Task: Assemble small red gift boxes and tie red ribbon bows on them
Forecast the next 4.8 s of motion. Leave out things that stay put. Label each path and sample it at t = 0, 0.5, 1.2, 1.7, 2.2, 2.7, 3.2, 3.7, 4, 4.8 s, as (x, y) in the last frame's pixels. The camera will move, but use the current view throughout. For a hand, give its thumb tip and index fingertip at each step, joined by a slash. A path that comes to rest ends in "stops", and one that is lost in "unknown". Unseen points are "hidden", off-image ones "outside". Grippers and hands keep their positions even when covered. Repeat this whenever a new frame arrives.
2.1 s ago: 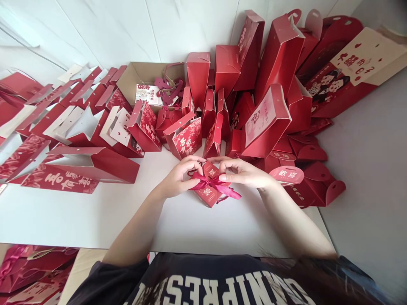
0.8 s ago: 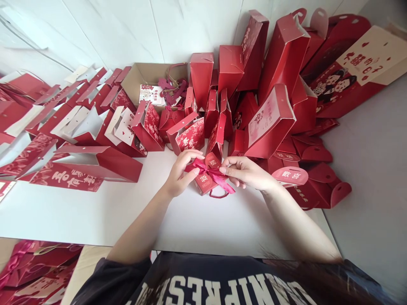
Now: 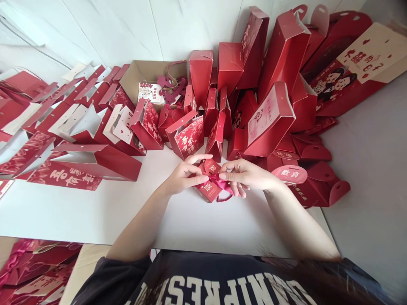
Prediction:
small red gift box with ribbon bow: (210, 180) (211, 180) (210, 175) (209, 170) (208, 174) stops
left hand: (208, 176)/(200, 185) (212, 176)/(194, 182) (205, 168)/(201, 179) (206, 170)/(195, 173) (206, 168)/(197, 172) (210, 181)/(201, 173) (209, 182)/(200, 173) (203, 170)/(197, 171) (201, 167)/(198, 159) (198, 179)/(193, 187)
right hand: (218, 174)/(226, 182) (216, 173)/(227, 178) (196, 201)/(196, 195) (206, 195)/(191, 189) (225, 223)/(206, 217) (219, 172)/(221, 174) (221, 173)/(224, 182) (219, 169)/(220, 174) (226, 177)/(221, 178) (217, 172)/(216, 173)

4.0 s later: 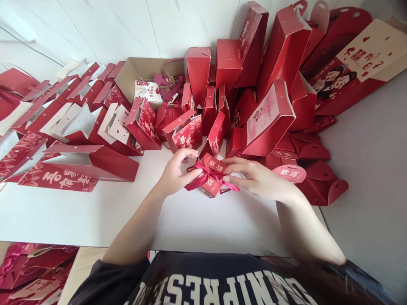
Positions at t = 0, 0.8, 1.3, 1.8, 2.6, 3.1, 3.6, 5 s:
left hand: (199, 167)/(196, 160) (197, 180)/(191, 188) (198, 195)/(193, 195) (209, 167)/(208, 163) (214, 171)/(215, 170) (200, 168)/(201, 166) (202, 164)/(208, 163) (201, 163)/(193, 173)
right hand: (225, 178)/(220, 179) (216, 172)/(215, 173) (216, 172)/(216, 171) (224, 171)/(228, 175) (224, 168)/(230, 173) (222, 163)/(231, 173) (223, 173)/(228, 180) (223, 169)/(229, 177)

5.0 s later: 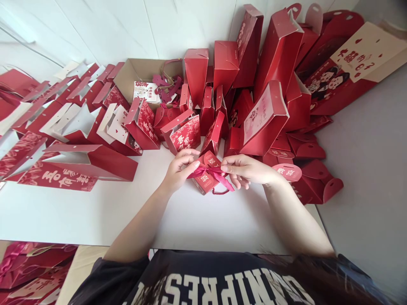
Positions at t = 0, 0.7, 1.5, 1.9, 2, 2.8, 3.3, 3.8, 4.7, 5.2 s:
left hand: (199, 162)/(191, 172) (199, 167)/(192, 173) (199, 163)/(191, 171) (205, 164)/(191, 171) (209, 168)/(192, 171) (196, 159)/(190, 171) (197, 165)/(185, 169) (198, 168)/(185, 167) (199, 170)/(193, 160) (200, 173)/(200, 165)
right hand: (220, 168)/(226, 176) (219, 169)/(227, 175) (220, 170)/(231, 174) (220, 169)/(230, 176) (219, 168)/(231, 176) (228, 172)/(240, 181) (196, 199)/(182, 192) (216, 202)/(200, 202) (223, 171)/(225, 171) (217, 183)/(222, 188)

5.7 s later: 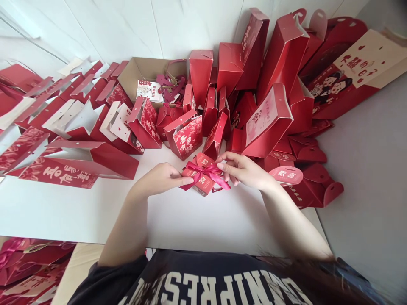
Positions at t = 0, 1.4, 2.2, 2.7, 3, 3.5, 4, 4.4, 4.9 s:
small red gift box with ribbon bow: (203, 174) (205, 171) (205, 171) (205, 171) (207, 172) (205, 173) (192, 172) (184, 154) (194, 109)
left hand: (190, 179)/(176, 189) (195, 176)/(191, 182) (196, 174)/(192, 181) (193, 185)/(178, 187) (190, 185)/(183, 184) (193, 187)/(184, 157) (195, 191)/(174, 163) (189, 173)/(147, 147) (197, 138)/(152, 94)
right hand: (218, 165)/(217, 166) (215, 164)/(223, 172) (217, 160)/(226, 170) (218, 160)/(225, 170) (223, 157)/(220, 164) (231, 169)/(230, 174) (223, 169)/(217, 176) (225, 172)/(221, 166) (214, 159)/(217, 163)

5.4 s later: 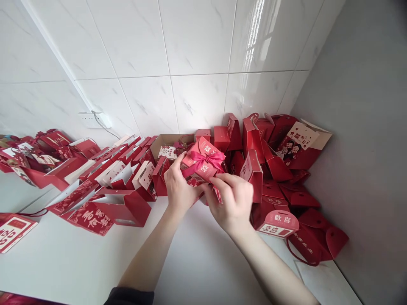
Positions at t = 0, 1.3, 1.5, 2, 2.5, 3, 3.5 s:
small red gift box with ribbon bow: (203, 163) (208, 174) (209, 175) (207, 171) (201, 173) (202, 174) (213, 163)
left hand: (201, 178)/(184, 155) (210, 186)/(197, 159) (211, 188)/(197, 159) (207, 185)/(194, 158) (184, 162)/(194, 159) (185, 161)/(195, 160) (209, 181)/(201, 157)
right hand: (212, 186)/(212, 178) (231, 174)/(244, 161) (231, 175)/(236, 166) (223, 191)/(213, 192) (222, 173)/(219, 158) (216, 176)/(215, 160) (206, 186)/(234, 154)

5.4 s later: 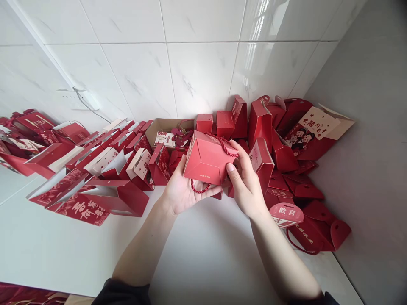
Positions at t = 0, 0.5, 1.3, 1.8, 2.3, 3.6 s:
small red gift box with ribbon bow: (209, 159) (210, 161) (228, 152) (213, 160) (213, 159) (219, 167)
left hand: (190, 156)/(211, 153) (211, 186)/(195, 154) (178, 171)/(185, 148) (196, 171)/(197, 182) (201, 174)/(192, 179) (198, 187)/(185, 179)
right hand: (229, 165)/(232, 141) (251, 159)/(243, 148) (242, 160)/(240, 143) (222, 174)/(235, 142) (218, 178)/(238, 141) (243, 159)/(224, 152)

